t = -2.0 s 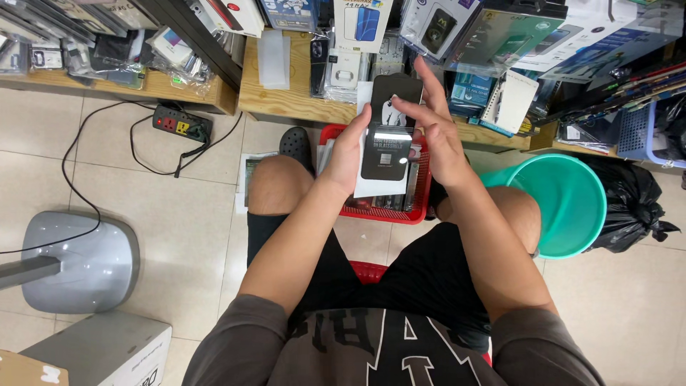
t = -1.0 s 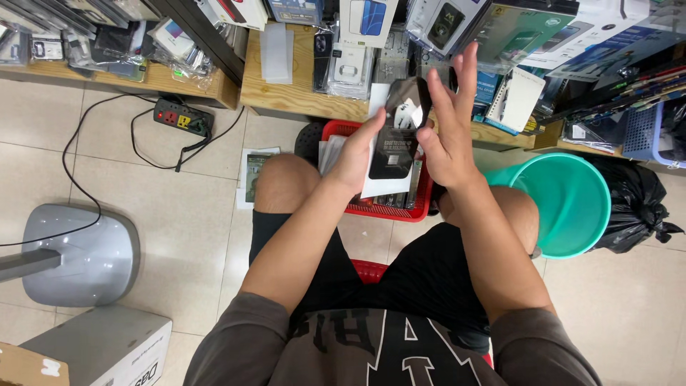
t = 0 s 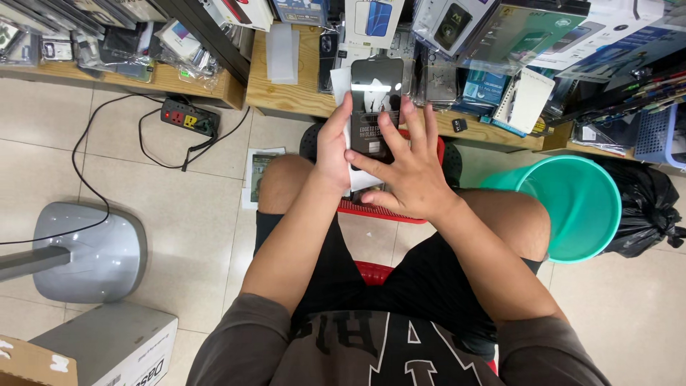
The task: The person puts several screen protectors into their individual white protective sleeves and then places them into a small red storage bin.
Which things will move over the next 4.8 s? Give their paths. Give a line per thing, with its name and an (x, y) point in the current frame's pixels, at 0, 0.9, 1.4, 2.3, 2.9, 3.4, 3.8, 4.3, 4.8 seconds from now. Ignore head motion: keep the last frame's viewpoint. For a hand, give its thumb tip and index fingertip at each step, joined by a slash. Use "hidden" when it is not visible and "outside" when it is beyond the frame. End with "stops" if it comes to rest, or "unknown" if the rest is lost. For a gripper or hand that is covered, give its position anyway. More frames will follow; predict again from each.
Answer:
black glass screen protector: (374, 110) (376, 114) (375, 108) (366, 105) (404, 138) (365, 111) (403, 153) (396, 138) (360, 107)
white protective sleeve: (354, 131) (357, 130) (352, 123) (348, 130) (389, 153) (352, 134) (389, 164) (383, 152) (344, 123)
left hand: (352, 93)/(393, 95) (353, 88)/(400, 91) (352, 96)/(388, 88) (338, 90)/(386, 84) (386, 113)/(408, 104) (340, 90)/(380, 89) (393, 127)/(419, 117) (378, 113)/(407, 103) (334, 82)/(383, 86)
right hand: (363, 202)/(346, 156) (371, 199)/(358, 154) (353, 192)/(342, 146) (355, 192)/(341, 147) (406, 149)/(413, 89) (359, 199)/(343, 152) (416, 152)/(426, 92) (411, 149)/(421, 87) (367, 196)/(349, 153)

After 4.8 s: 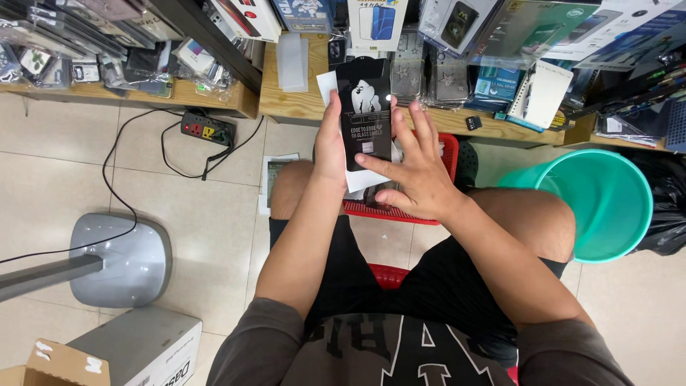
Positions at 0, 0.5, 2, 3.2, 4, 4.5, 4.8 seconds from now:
black glass screen protector: (366, 114) (370, 117) (431, 139) (481, 130) (474, 132) (495, 105) (489, 102)
white protective sleeve: (350, 131) (357, 136) (410, 127) (391, 141) (404, 139) (415, 120) (417, 126)
left hand: (338, 92)/(387, 93) (338, 92)/(396, 99) (431, 132)/(421, 100) (385, 116)/(398, 107) (400, 120)/(409, 117) (411, 126)/(408, 128) (414, 128)/(414, 125)
right hand: (376, 202)/(356, 160) (389, 196)/(366, 155) (465, 100)/(447, 79) (548, 83)/(489, 64) (535, 79)/(474, 71) (573, 72)/(523, 48) (565, 74)/(522, 69)

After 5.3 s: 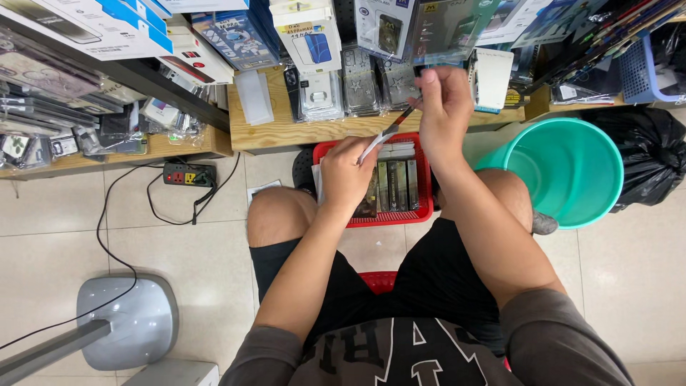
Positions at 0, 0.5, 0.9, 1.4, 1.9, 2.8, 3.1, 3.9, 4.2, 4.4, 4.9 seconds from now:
black glass screen protector: (401, 119) (371, 160) hidden hidden hidden hidden hidden hidden hidden hidden hidden
white protective sleeve: (374, 145) (369, 170) (363, 163) (342, 145) (347, 192) hidden hidden hidden hidden hidden hidden
stack of white sleeved screen protectors: (311, 181) (311, 181) (311, 181) (311, 181) (329, 180) (341, 180) (350, 171) (326, 299) (297, 326) (287, 339) (352, 380)
left hand: (377, 146)/(376, 144) (378, 142)/(374, 153) (368, 136)/(365, 145) (328, 122)/(326, 117) (332, 177)/(316, 182) (348, 192)/(329, 192) (353, 181)/(331, 181) (353, 313)/(265, 280) (335, 319)/(260, 302) (339, 327)/(263, 300) (350, 346)/(350, 302)
right hand: (430, 77)/(421, 83) (397, 104)/(371, 119) (387, 115)/(365, 128) (356, 147)/(351, 140) (348, 193)/(351, 193) (344, 194)/(348, 193) (344, 191)/(349, 192) (308, 288)/(314, 249) (305, 329)/(306, 287) (311, 332)/(307, 305) (362, 381)/(363, 354)

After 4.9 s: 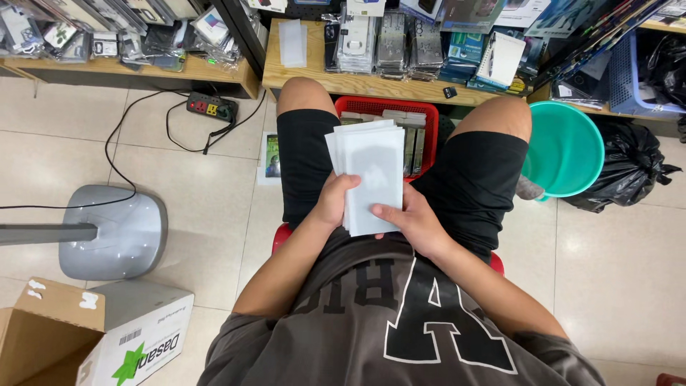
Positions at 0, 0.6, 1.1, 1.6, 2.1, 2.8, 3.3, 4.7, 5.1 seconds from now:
stack of white sleeved screen protectors: (370, 177) (377, 181) (384, 178) (399, 173) (398, 173) (392, 176) stops
left hand: (364, 180)/(367, 156) (366, 187)/(357, 164) (365, 190)/(357, 166) (358, 187)/(348, 164) (360, 188)/(357, 167) (357, 186)/(354, 165) (362, 187)/(360, 165) (360, 183)/(353, 162) (367, 187)/(355, 160)
right hand: (371, 205)/(372, 196) (398, 190)/(395, 196) (402, 190)/(404, 190) (434, 182)/(435, 175) (434, 180)/(439, 172) (415, 187)/(424, 176) (410, 190)/(417, 177) (415, 190)/(424, 171) (410, 192)/(418, 174)

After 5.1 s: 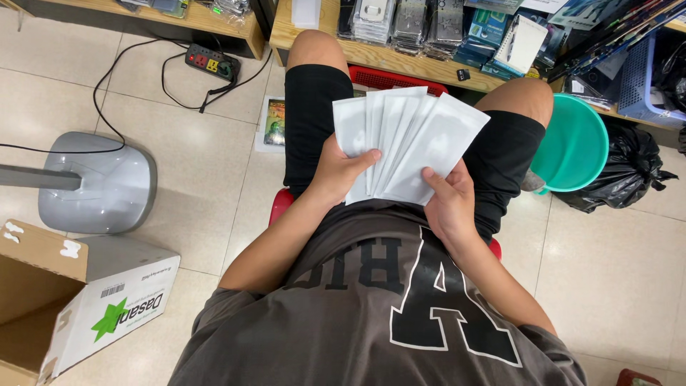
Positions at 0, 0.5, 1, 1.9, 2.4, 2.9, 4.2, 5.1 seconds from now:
stack of white sleeved screen protectors: (403, 145) (401, 146) (408, 163) (409, 163) (411, 159) (412, 154) (408, 160) (414, 152)
left hand: (381, 155)/(371, 126) (389, 159)/(376, 128) (386, 183)/(386, 155) (391, 171)/(382, 138) (385, 167)/(378, 136) (376, 162)/(374, 138) (387, 163)/(379, 135) (375, 140)/(377, 130)
right hand: (425, 165)/(436, 147) (428, 159)/(435, 147) (433, 167)/(435, 162) (431, 159)/(439, 153) (440, 157)/(454, 150) (441, 158)/(447, 152) (424, 166)/(430, 156) (435, 164)/(442, 153)

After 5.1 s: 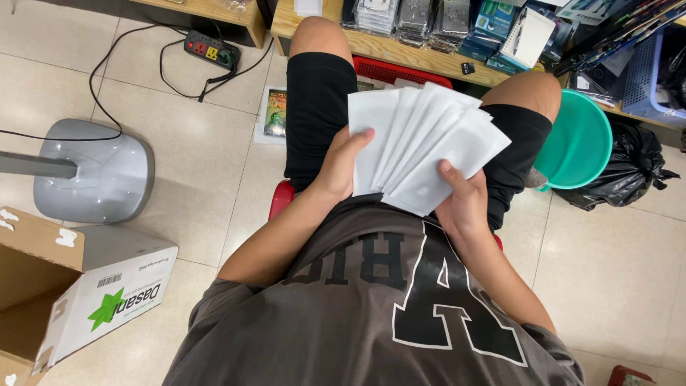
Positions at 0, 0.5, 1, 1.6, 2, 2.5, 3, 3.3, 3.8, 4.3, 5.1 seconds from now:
stack of white sleeved screen protectors: (420, 146) (354, 131) (341, 98) outside outside outside outside (508, 4) (468, 19) (457, 17) (445, 27)
green holographic screen protector box: (397, 107) (397, 107) (397, 107) (397, 107) (391, 111) (399, 115) (430, 58) (417, 77) (406, 99) (400, 105) (399, 98)
left hand: (381, 133)/(383, 123) (367, 157)/(328, 101) (388, 123)/(309, 65) (425, 51)/(418, 45) (394, 114)/(394, 85) (404, 106)/(399, 97) (438, 54)/(441, 22) (426, 66)/(420, 36) (419, 84)/(416, 53) (417, 74)/(407, 52) (408, 61)/(402, 37)
right hand: (441, 159)/(448, 147) (352, 152)/(356, 129) (347, 119)/(349, 100) outside outside outside outside (504, 9)/(493, 4) (459, 20)/(453, 25) (449, 14)/(446, 22) (444, 32)/(452, 15)

